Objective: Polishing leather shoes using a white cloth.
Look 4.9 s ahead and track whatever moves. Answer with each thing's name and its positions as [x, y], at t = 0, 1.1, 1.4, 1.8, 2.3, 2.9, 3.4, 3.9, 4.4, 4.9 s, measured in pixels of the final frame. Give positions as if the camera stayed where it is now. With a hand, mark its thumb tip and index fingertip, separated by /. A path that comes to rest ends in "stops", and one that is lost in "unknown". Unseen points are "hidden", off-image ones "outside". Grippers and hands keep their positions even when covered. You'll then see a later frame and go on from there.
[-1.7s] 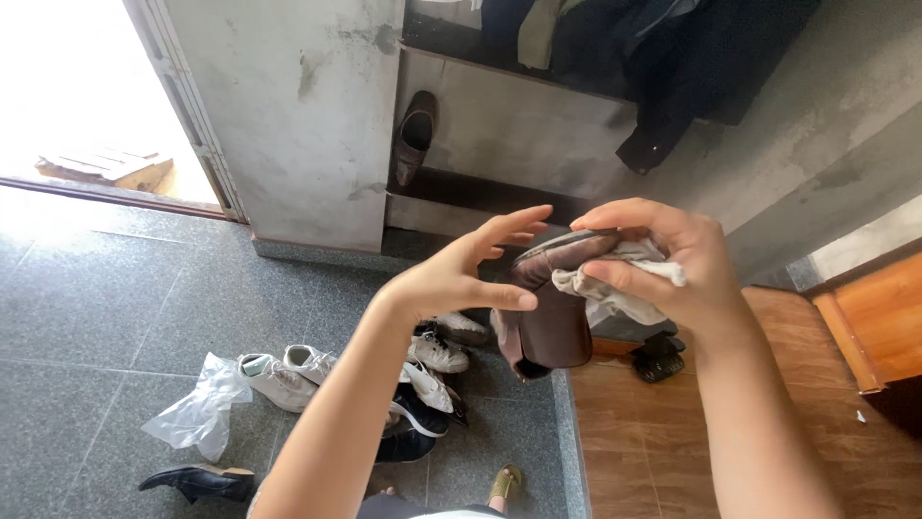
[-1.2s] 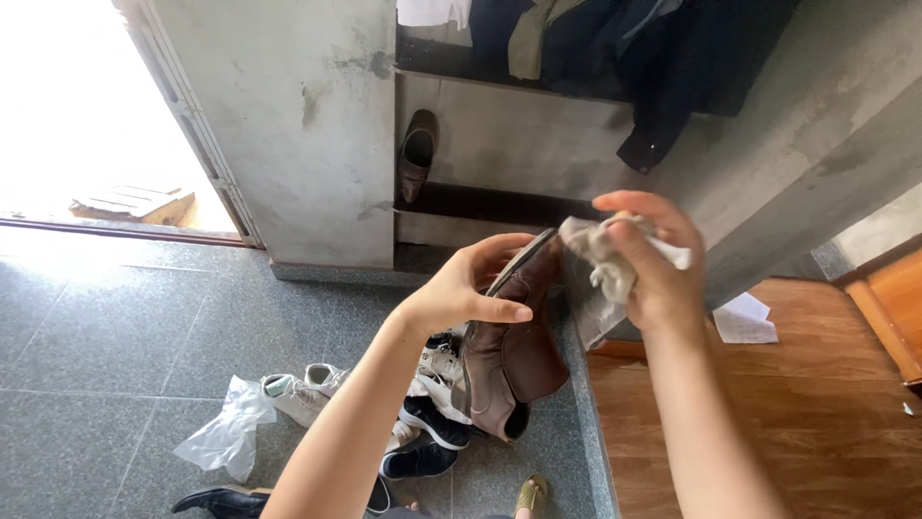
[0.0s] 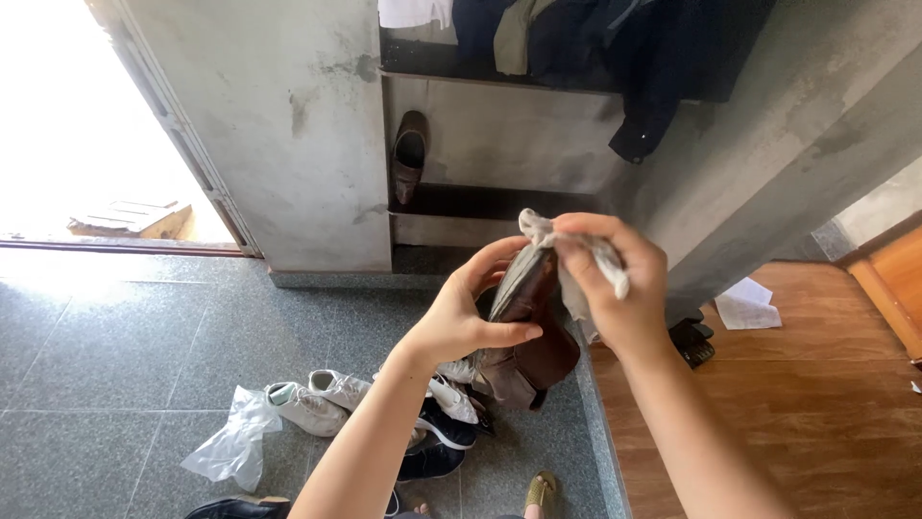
brown leather shoe: [530, 317] [510, 318] [493, 292] [504, 303] [525, 296] [519, 288] [507, 252] [499, 228] [501, 220] [499, 220]
white cloth: [576, 262] [533, 299] [571, 313] [568, 299] [551, 270] [569, 272] [541, 289] [522, 317] [540, 325] [518, 324]
left hand: [533, 338]/[527, 240] [520, 303]/[498, 210] [489, 278]/[447, 206] [469, 289]/[443, 237] [498, 358]/[476, 284] [489, 327]/[491, 321] [470, 308]/[463, 292] [467, 297]/[447, 271] stops
right hand: [557, 246]/[555, 236] [512, 288]/[515, 277] [570, 288]/[565, 283] [560, 277]/[555, 270] [537, 257]/[531, 248] [548, 268]/[550, 263] [528, 273]/[528, 269] [505, 303]/[504, 298] [509, 314]/[515, 304] [496, 309]/[499, 299]

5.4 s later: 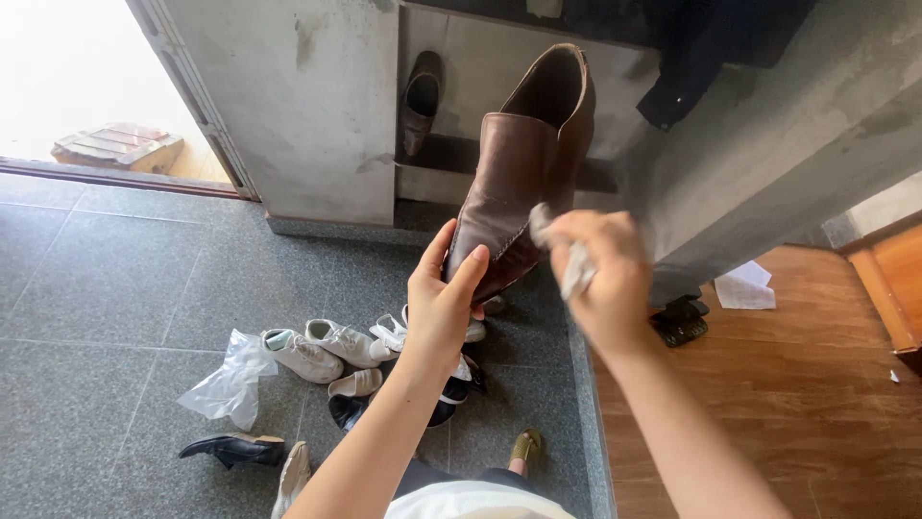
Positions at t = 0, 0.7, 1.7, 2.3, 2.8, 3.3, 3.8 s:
brown leather shoe: [524, 173] [531, 178] [523, 161] [528, 171] [532, 175] [531, 184] [547, 186]
white cloth: [569, 259] [556, 267] [527, 299] [553, 274] [588, 247] [576, 250] [540, 275]
left hand: [482, 252]/[458, 219] [479, 257]/[460, 228] [475, 235]/[468, 217] [480, 239]/[479, 221] [482, 247]/[475, 224] [487, 262]/[472, 231] [503, 277]/[470, 229]
right hand: [541, 247]/[542, 238] [527, 250]/[528, 241] [520, 262]/[521, 257] [523, 260]/[528, 249] [569, 230]/[566, 210] [553, 254]/[562, 219] [525, 246]/[522, 243]

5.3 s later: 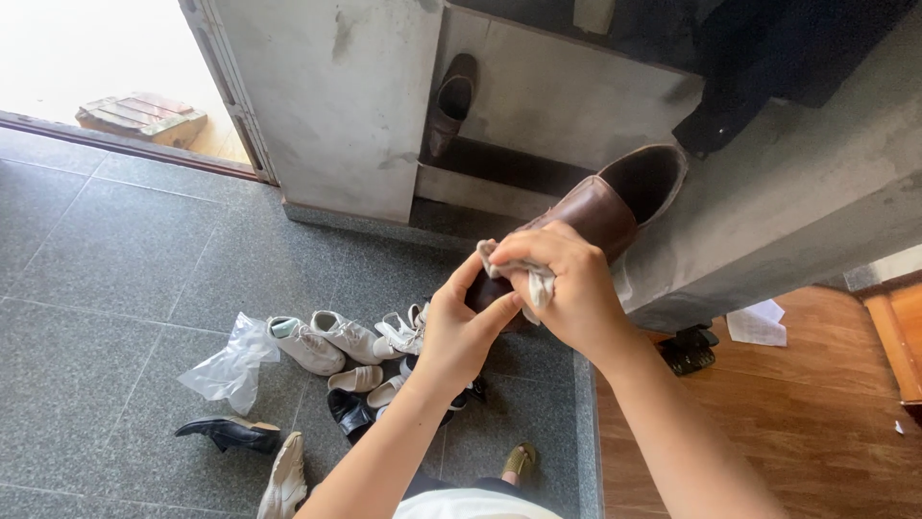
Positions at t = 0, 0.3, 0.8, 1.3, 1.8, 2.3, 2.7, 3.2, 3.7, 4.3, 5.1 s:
brown leather shoe: [588, 216] [580, 222] [559, 256] [558, 268] [562, 300] [566, 284] [564, 264] [572, 272] [555, 287] [533, 253] [496, 284]
white cloth: [527, 280] [544, 283] [615, 276] [613, 275] [611, 283] [621, 275] [618, 284] [603, 251] [573, 245] [566, 270] [550, 276]
left hand: [522, 299]/[500, 244] [521, 304]/[492, 246] [515, 305]/[492, 252] [520, 308]/[492, 264] [553, 269]/[541, 250] [548, 253]/[541, 238] [541, 236]/[534, 218] [558, 232]/[551, 215] [550, 235]/[546, 216] [512, 220]/[508, 207] [461, 259]/[460, 248]
right hand: [507, 264]/[502, 255] [524, 276]/[513, 261] [585, 274]/[585, 265] [596, 260]/[592, 252] [590, 278]/[589, 269] [594, 273]/[601, 255] [596, 286]/[589, 280] [594, 242]/[597, 226] [559, 228]/[563, 213] [553, 269]/[548, 250] [559, 263]/[558, 245]

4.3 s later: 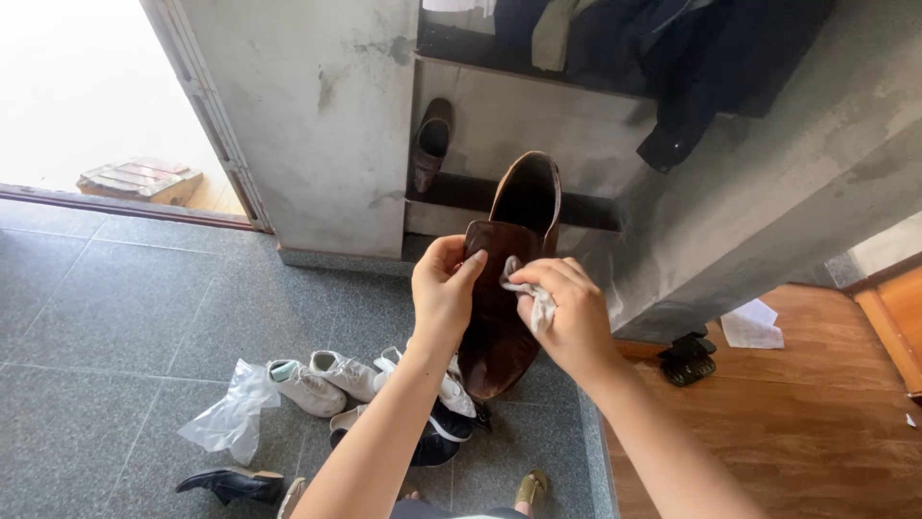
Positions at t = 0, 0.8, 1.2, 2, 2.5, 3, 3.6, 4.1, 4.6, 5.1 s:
brown leather shoe: [504, 283] [472, 314] [451, 348] [428, 388] [459, 373] [451, 344] [447, 332] stops
white cloth: [533, 297] [520, 303] [487, 314] [515, 385] [487, 381] [478, 360] [472, 370] [468, 362] [466, 378] [473, 380]
left hand: [482, 253]/[478, 241] [437, 292]/[436, 282] [417, 330]/[414, 320] [408, 384]/[402, 381] [444, 373]/[439, 369] [462, 361]/[461, 362] [461, 373]/[464, 366] [445, 358]/[441, 352] [459, 375]/[457, 380] [470, 382]/[472, 384]
right hand: [521, 297]/[515, 279] [528, 290]/[526, 273] [509, 302]/[508, 300] [527, 366]/[522, 363] [493, 368]/[490, 366] [486, 353]/[483, 351] [474, 365]/[477, 353] [476, 360]/[474, 360] [467, 365]/[471, 350] [474, 367]/[468, 357]

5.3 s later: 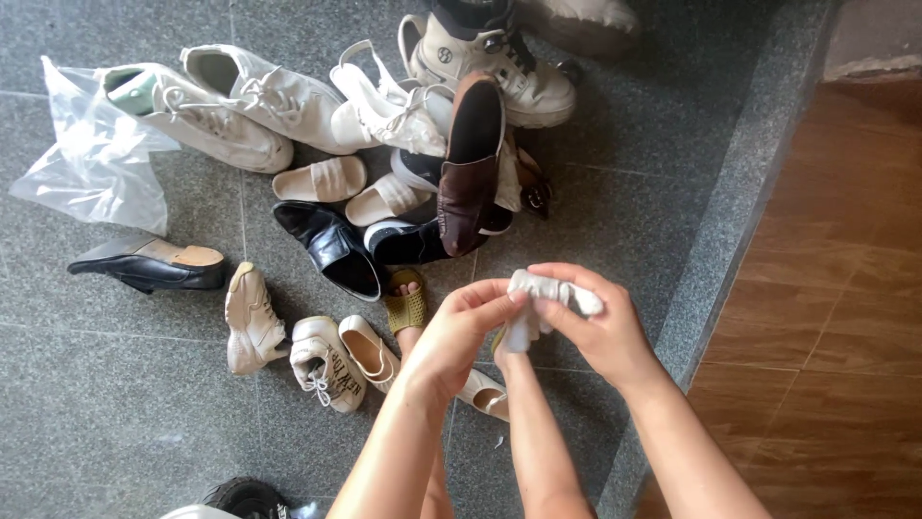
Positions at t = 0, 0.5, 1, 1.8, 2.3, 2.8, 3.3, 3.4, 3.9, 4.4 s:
brown leather shoe: [470, 166] [470, 166] [470, 166] [475, 162] [502, 208] [512, 339] hidden hidden hidden hidden
white cloth: [542, 303] [561, 288] [548, 272] [529, 219] [560, 239] [572, 471] hidden hidden hidden hidden
left hand: [522, 298]/[531, 291] [525, 299]/[524, 256] [540, 285]/[526, 264] [472, 202]/[455, 189] [494, 198]/[488, 190] [473, 342]/[491, 330] unknown
right hand: [534, 306]/[530, 274] [556, 288]/[551, 277] [562, 272]/[554, 246] [532, 212]/[527, 210] [553, 236]/[555, 222] [559, 468]/[554, 439] unknown

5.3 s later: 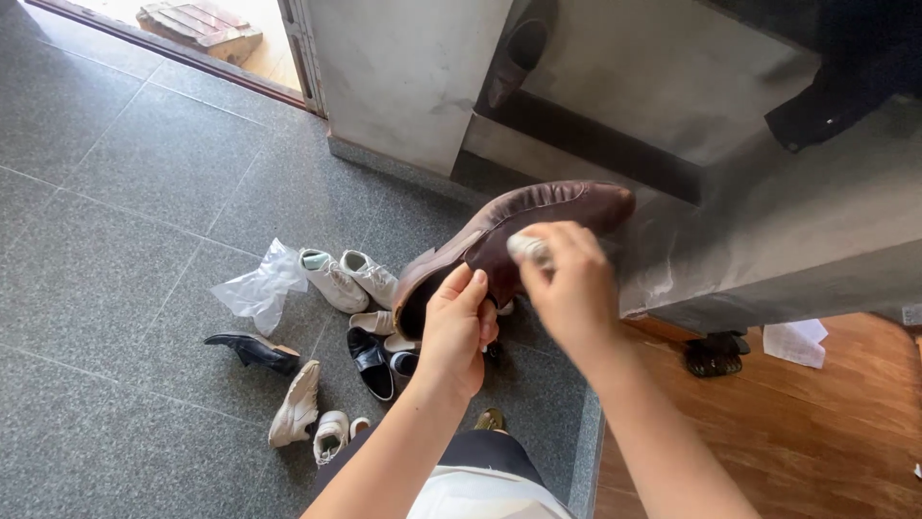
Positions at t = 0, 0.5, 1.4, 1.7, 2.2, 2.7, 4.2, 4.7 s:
brown leather shoe: [501, 248] [508, 235] [523, 232] [516, 245] [533, 243] [537, 258] [511, 270] [508, 272]
white cloth: [529, 249] [503, 276] [583, 257] [568, 218] [531, 299] [510, 304] [533, 323] [549, 302]
left hand: [481, 270]/[494, 264] [486, 265]/[500, 257] [482, 262]/[495, 240] [493, 262]/[498, 238] [501, 274]/[509, 252] [478, 269]/[486, 274] [514, 226]/[523, 228] [512, 216]/[524, 221]
right hand: [533, 252]/[535, 234] [498, 277]/[502, 251] [562, 263]/[576, 240] [564, 221]/[566, 205] [517, 303]/[518, 276] [496, 308]/[503, 287] [528, 305]/[525, 296] [537, 295]/[544, 271]

